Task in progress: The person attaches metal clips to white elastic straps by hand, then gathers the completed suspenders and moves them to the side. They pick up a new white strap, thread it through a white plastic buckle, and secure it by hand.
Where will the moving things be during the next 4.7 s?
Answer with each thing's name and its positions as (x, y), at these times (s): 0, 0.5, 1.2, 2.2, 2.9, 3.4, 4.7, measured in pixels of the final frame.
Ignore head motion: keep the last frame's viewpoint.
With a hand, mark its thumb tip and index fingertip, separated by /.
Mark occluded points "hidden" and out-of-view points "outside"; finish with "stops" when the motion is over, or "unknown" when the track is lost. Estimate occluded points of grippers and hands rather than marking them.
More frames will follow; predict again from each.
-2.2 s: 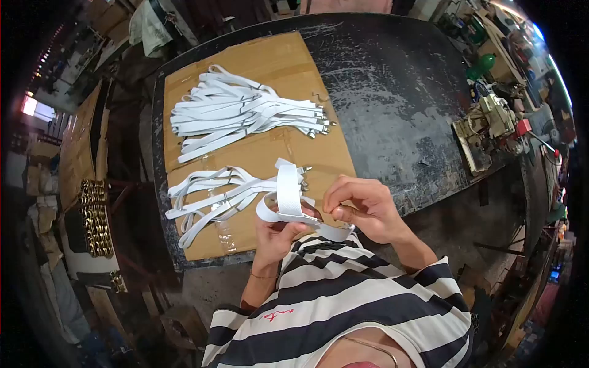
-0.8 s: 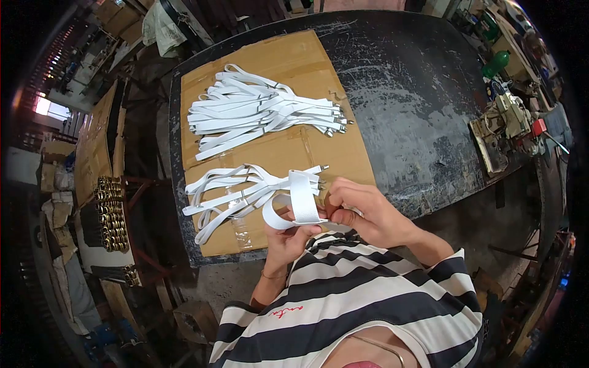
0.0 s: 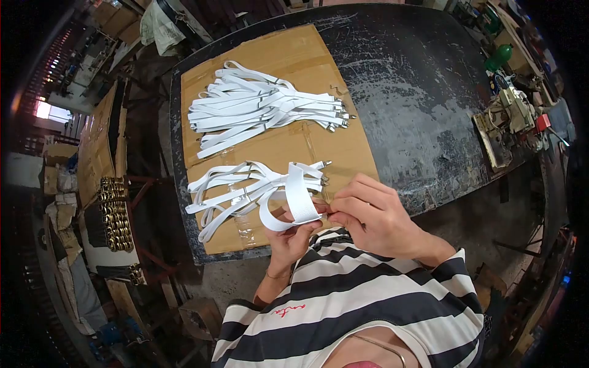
left hand: (321, 222)/(318, 209) (314, 226)/(313, 212) (314, 225)/(311, 213) (314, 219)/(311, 204) (286, 202)/(308, 195) (290, 215)/(314, 200) (288, 213)/(317, 201)
right hand: (337, 218)/(337, 210) (334, 216)/(334, 209) (328, 217)/(328, 209) (327, 208)/(329, 203) (326, 206)/(315, 200) (319, 225)/(320, 223) (320, 220)/(321, 215)

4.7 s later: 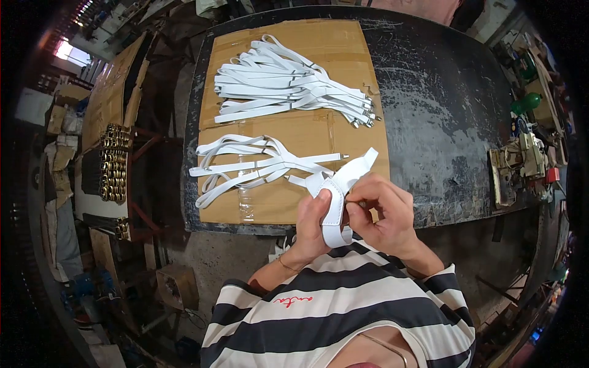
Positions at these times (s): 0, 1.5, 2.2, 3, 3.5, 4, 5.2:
right hand: (354, 203)/(359, 197) (352, 191)/(360, 187) (349, 213)/(349, 209) (352, 213)/(358, 207) (357, 199)/(359, 193) (353, 220)/(353, 213) (361, 208)/(363, 203)

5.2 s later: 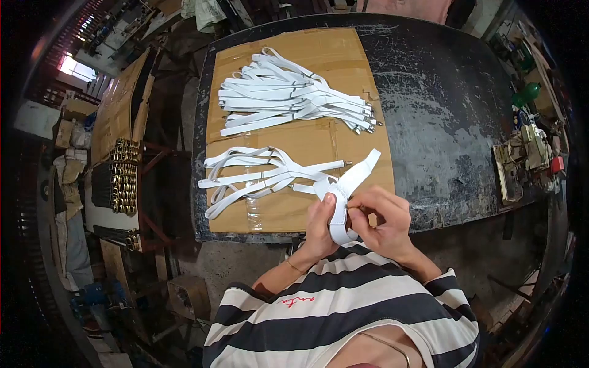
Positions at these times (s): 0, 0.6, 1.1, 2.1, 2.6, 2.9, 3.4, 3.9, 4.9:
small metal hand tool: hidden hidden hidden (378, 227) (380, 204) (381, 191) (365, 215) hidden hidden
left hand: (326, 192)/(351, 197) (328, 189)/(355, 198) (327, 189)/(357, 195) (334, 199)/(360, 196) (337, 192)/(361, 188) (329, 183)/(356, 201) (323, 195)/(357, 202) (330, 202)/(357, 192) (326, 196)/(354, 194)
right hand: (355, 210)/(356, 205) (356, 223)/(354, 215) (358, 216)/(359, 208) (362, 217)/(370, 216) (364, 194)/(369, 194) (380, 192)/(378, 184) (361, 219)/(361, 207) (364, 211)/(368, 206) (360, 212)/(366, 213)

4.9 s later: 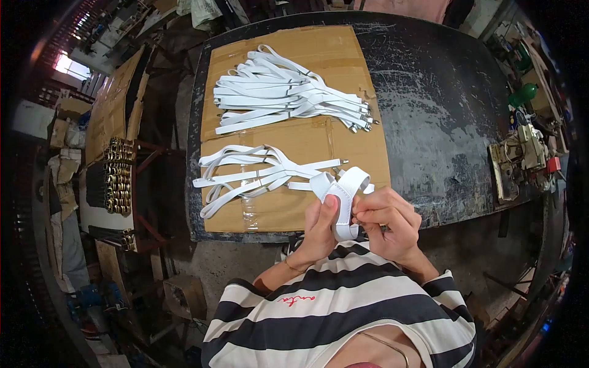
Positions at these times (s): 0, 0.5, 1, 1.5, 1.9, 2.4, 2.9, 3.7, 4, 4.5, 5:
small metal hand tool: hidden hidden hidden (356, 198) hidden hidden hidden hidden hidden hidden (371, 197)
left hand: (327, 197)/(354, 195) (320, 182)/(352, 192) (326, 198)/(357, 191) (320, 194)/(355, 189) (320, 194)/(352, 188) (321, 196)/(352, 188) (317, 193)/(348, 193) (327, 197)/(353, 188) stops
right hand: (361, 214)/(367, 214) (360, 225)/(368, 216) (355, 221)/(361, 216) (358, 199)/(367, 189) (357, 214)/(360, 200) (362, 212)/(361, 206) (359, 223)/(358, 216) (357, 210)/(359, 204) (359, 206)/(363, 202) (356, 216)/(361, 211) (366, 201)/(367, 197)

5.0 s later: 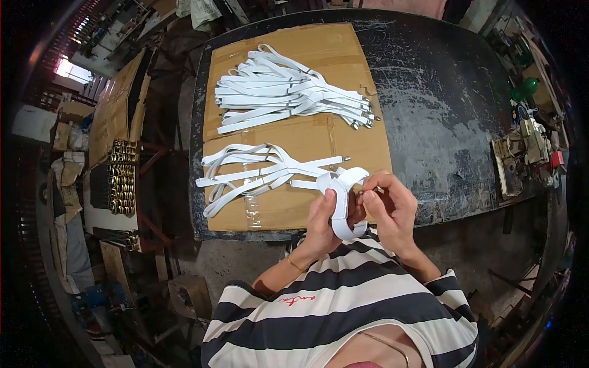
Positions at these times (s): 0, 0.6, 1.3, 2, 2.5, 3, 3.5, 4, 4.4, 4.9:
white elastic suspenders with metal clips: (341, 197) (340, 199) (339, 202) (342, 202) (340, 198) (338, 206) (330, 216) (293, 211) (285, 209) (282, 208)
small metal hand tool: (370, 191) (369, 200) (374, 213) (372, 209) (372, 211) (372, 213) (361, 231) (312, 235) (302, 234) (322, 228)
left hand: (325, 189)/(357, 185) (323, 198)/(354, 194) (327, 210)/(347, 193) (344, 211)/(352, 201) (324, 199)/(350, 195) (326, 213)/(352, 198) (321, 223)/(342, 218) (288, 222)/(305, 215) (278, 219)/(295, 212) (258, 205)/(287, 228)
right hand: (365, 195)/(366, 191) (367, 208)/(367, 199) (358, 215)/(361, 212) (360, 215)/(370, 212) (362, 212)/(367, 213) (351, 221)/(354, 220) (346, 234)/(352, 230) (304, 226)/(310, 227) (298, 223)/(302, 225) (331, 223)/(334, 232)

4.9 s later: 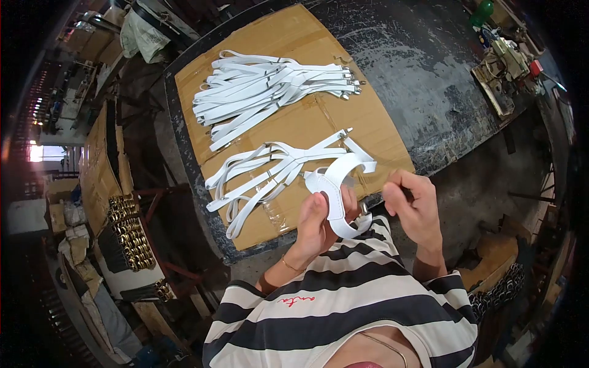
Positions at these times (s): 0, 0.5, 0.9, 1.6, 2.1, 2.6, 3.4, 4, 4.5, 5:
white elastic suspenders with metal clips: (334, 190) (437, 173) (474, 166) (479, 167) (420, 123) (300, 158) (310, 169) (437, 137) (434, 131) (388, 142)
small metal hand tool: (377, 196) hidden hidden hidden hidden (377, 131) hidden hidden hidden (413, 152)
left hand: (309, 196)/(345, 210) (431, 186)/(432, 159) (471, 171)/(462, 150) (503, 210)/(493, 188) (430, 145)/(425, 125) (272, 143)/(297, 161) (284, 169)/(324, 163) (419, 136)/(435, 138) (416, 125)/(437, 134) (364, 137)/(397, 139)
right hand: (385, 188)/(390, 196) (453, 176)/(447, 189) (489, 164)/(487, 179) (489, 158)/(485, 172) (434, 69)/(426, 78) (371, 135)/(353, 117) (325, 176)/(315, 171) (449, 144)/(452, 138) (450, 154)/(451, 148) (414, 159)/(414, 141)

